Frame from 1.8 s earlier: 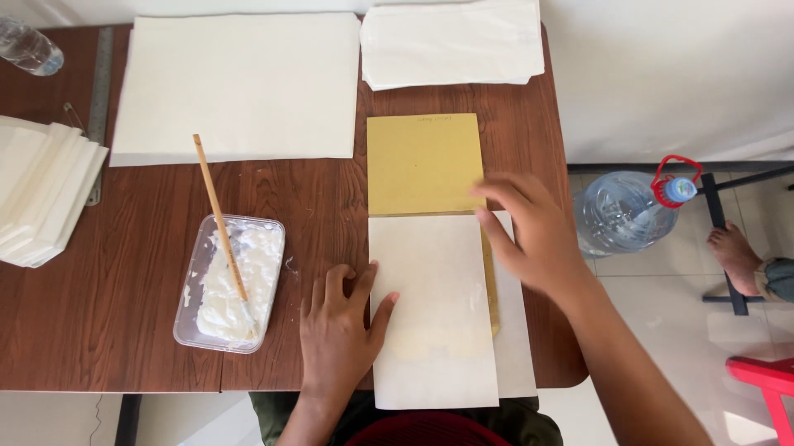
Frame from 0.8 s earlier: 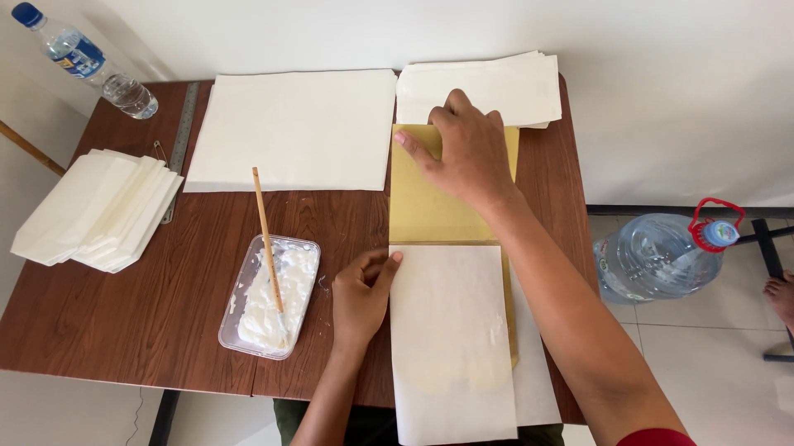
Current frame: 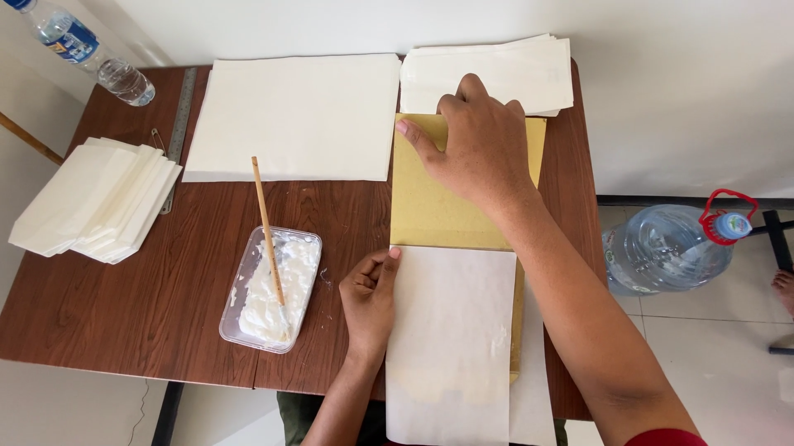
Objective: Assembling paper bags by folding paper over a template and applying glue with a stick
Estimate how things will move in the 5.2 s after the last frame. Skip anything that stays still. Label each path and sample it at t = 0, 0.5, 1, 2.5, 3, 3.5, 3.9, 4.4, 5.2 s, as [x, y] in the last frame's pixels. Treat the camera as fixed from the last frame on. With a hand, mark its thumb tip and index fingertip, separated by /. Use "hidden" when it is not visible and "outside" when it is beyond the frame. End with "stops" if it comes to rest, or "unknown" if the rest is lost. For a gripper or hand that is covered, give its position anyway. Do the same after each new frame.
yellow cardboard template: [454, 211] [443, 199] [419, 181] [429, 180] [424, 182] [424, 186] [420, 191] stops
folded white paper sheet: [452, 342] [450, 340] [436, 332] [450, 332] [445, 331] [447, 332] [447, 333] [443, 330] [441, 327]
left hand: [395, 252]/[405, 258] [385, 247]/[394, 254] [365, 250]/[376, 260] [373, 254]/[389, 267] [388, 246]/[397, 246] [414, 280]/[398, 244] [457, 320]/[448, 254] [457, 321]/[443, 252] [464, 321]/[456, 251]
right hand: [403, 124]/[452, 133] [427, 136]/[445, 112] [483, 255]/[498, 228] [480, 253]/[483, 234] [481, 250]/[481, 234] [479, 252]/[482, 238] [467, 246]/[475, 224] [480, 298]/[480, 257] [502, 298]/[495, 261]

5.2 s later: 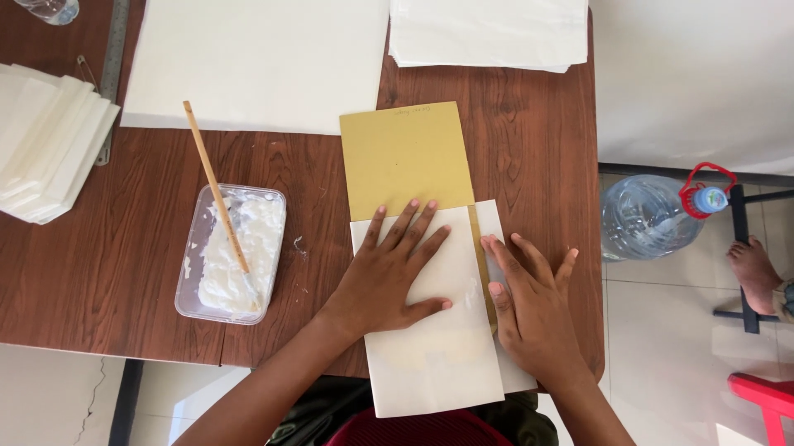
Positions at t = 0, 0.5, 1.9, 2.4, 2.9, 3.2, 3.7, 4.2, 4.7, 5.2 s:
yellow cardboard template: [407, 161] [406, 162] [414, 146] stops
folded white paper sheet: [429, 310] [426, 312] [421, 298] [420, 300] [419, 297] [414, 296] [422, 290] stops
left hand: [453, 303]/[448, 227] [462, 306]/[457, 225] [453, 327]/[449, 210] [457, 340]/[461, 240] [456, 346]/[449, 229] [454, 344]/[447, 228] [457, 336]/[453, 229] [460, 323]/[467, 233] [470, 332]/[481, 238] [471, 337]/[475, 228]
right hand: [497, 282]/[490, 240] [494, 288]/[485, 246] [532, 397]/[543, 425] [494, 401]/[503, 371] [484, 359]/[505, 325] [492, 357]/[491, 354] [526, 351]/[528, 347] [514, 290]/[487, 263] [517, 291]/[484, 264] [481, 308]/[481, 270]

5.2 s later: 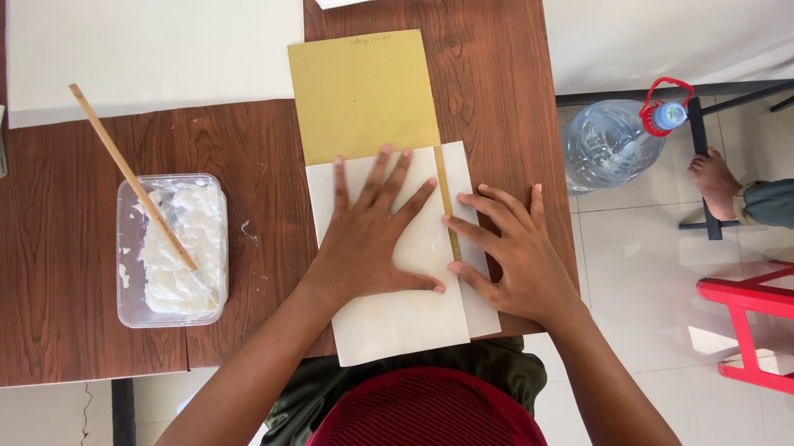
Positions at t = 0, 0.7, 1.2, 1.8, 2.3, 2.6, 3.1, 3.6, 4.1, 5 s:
left hand: [445, 294]/[434, 181] [445, 294]/[438, 184] [445, 300]/[444, 191] [414, 226]/[417, 179] [391, 258]/[402, 208] [400, 260]/[410, 204] [413, 264]/[418, 193] [409, 263]/[406, 187] [412, 259]/[416, 181] [420, 252]/[415, 178]
right hand: [451, 264]/[446, 224] [470, 250]/[443, 224] [470, 248]/[448, 208] [466, 247]/[446, 208] [461, 236]/[442, 207] [442, 222]/[436, 201] [446, 197]/[442, 175] [448, 229]/[437, 207] [455, 233]/[439, 205] [382, 77]/[369, 48]

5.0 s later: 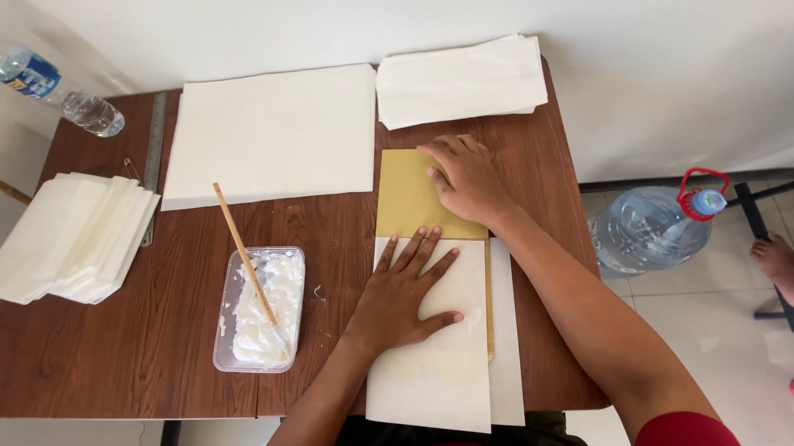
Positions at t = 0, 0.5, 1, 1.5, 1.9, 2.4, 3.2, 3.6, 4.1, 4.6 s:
yellow cardboard template: [424, 198] [423, 201] [437, 206] [449, 203] [451, 201] [448, 203] [418, 200] [417, 198] [421, 196] [411, 191]
left hand: [464, 317]/[460, 253] [469, 315]/[463, 249] [458, 300]/[467, 251] [387, 245]/[388, 248] [389, 242]/[394, 252] [398, 240]/[397, 250] [378, 248]/[361, 256] [432, 276]/[421, 231] [450, 300]/[436, 236] [447, 289]/[443, 244]
right hand: [433, 173]/[423, 152] [431, 176]/[420, 155] [430, 169]/[433, 152] [441, 153]/[459, 145] [445, 148]/[463, 141] [444, 153]/[459, 146] [429, 250]/[413, 185] [431, 253]/[415, 187] [461, 251]/[440, 181] [461, 236]/[443, 180]

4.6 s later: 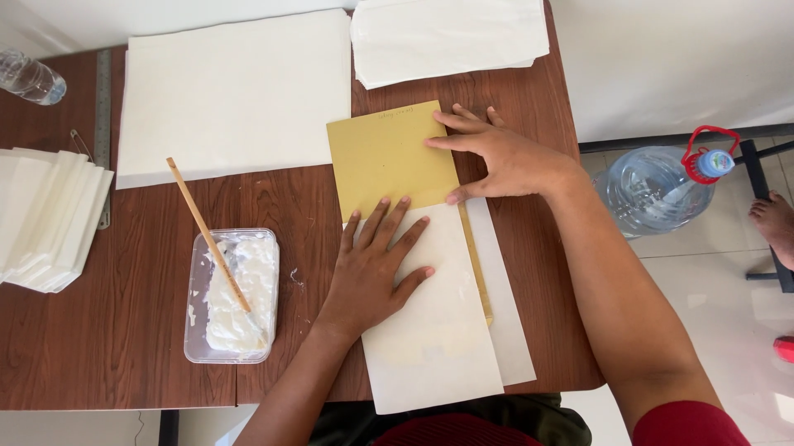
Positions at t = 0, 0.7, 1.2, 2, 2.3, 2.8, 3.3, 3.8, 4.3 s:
folded white paper sheet: [422, 305] [425, 304] [437, 311] stops
wooden glue stick: [215, 249] [215, 249] [215, 249] [215, 249] [215, 249] [200, 241] [101, 234] [179, 225] [397, 204]
left hand: [432, 269]/[428, 220] [464, 332]/[440, 226] [469, 344]/[453, 228] [460, 346]/[441, 230] [447, 305]/[435, 244] [443, 286]/[437, 271] [445, 297]/[440, 266] [439, 303]/[428, 270] [450, 325]/[432, 252]
right hand: [447, 212]/[428, 147] [457, 194]/[429, 146] [465, 175]/[426, 150] [449, 170]/[429, 148] [268, 219]/[268, 205] [153, 204]/[184, 220] [79, 233]/[123, 222] [164, 192]/[199, 211] [435, 181]/[443, 174]

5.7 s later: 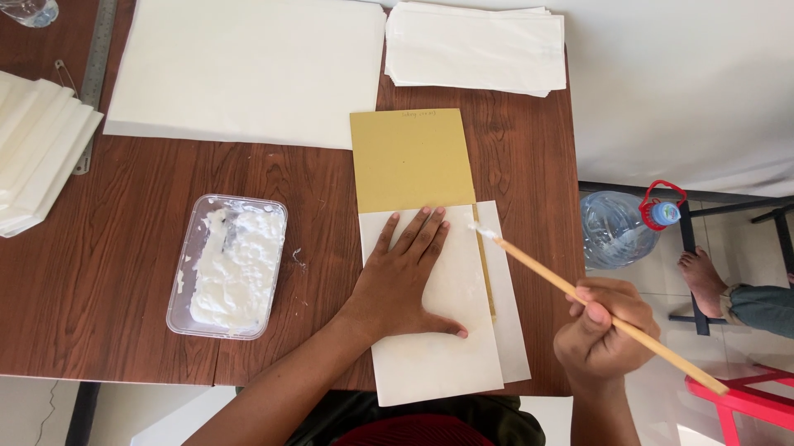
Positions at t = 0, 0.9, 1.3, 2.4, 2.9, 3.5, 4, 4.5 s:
wooden glue stick: [593, 306] [582, 309] [615, 332] [615, 359] [637, 382] [584, 317] [221, 270] [197, 225]
left hand: [468, 339]/[446, 221] [468, 340]/[446, 221] [466, 345]/[445, 222] [469, 341]/[446, 221] [470, 342]/[448, 223] [470, 339]/[445, 221] [464, 327]/[437, 246] [465, 329]/[445, 259]
right hand: [596, 303]/[585, 291] [582, 306]/[571, 299] [611, 328]/[592, 322] [611, 360]/[596, 339] [624, 377]/[606, 357] [604, 329]/[578, 308] [183, 276]/[242, 275] [169, 231]/[207, 237]

